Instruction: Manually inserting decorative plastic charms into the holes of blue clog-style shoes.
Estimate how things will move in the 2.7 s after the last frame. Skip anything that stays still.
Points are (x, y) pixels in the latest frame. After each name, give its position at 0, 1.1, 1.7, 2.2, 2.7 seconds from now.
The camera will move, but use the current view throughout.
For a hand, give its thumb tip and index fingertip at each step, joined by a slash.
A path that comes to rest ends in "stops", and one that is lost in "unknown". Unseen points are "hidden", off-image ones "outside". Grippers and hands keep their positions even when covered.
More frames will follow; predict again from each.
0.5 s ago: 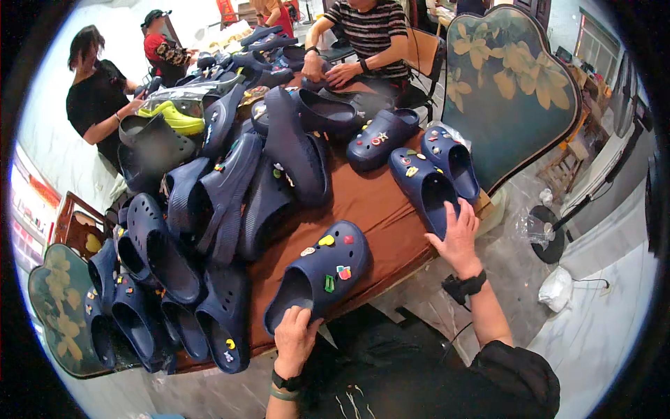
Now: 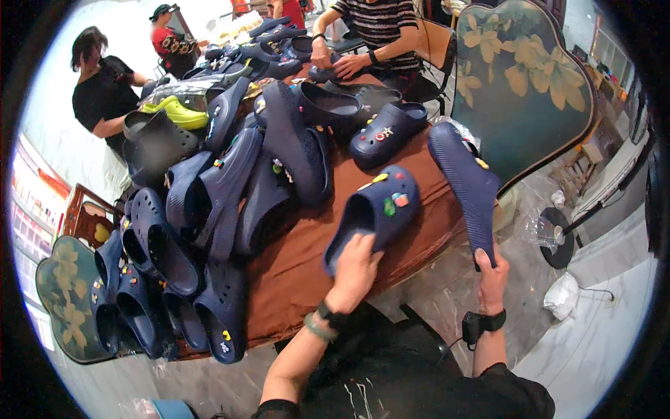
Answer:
navy clog with colorful charms: (372, 218) (392, 214) stops
navy clog with colorful charms: (467, 189) (295, 286) stops
left hand: (378, 253)/(375, 236) (276, 313)/(276, 305) (310, 289)/(312, 284) (305, 286)/(312, 282) (308, 285)/(316, 280)
right hand: (477, 251)/(480, 234) (389, 251)/(387, 242) (334, 289)/(326, 275) (318, 294)/(318, 280) (322, 292)/(314, 273)

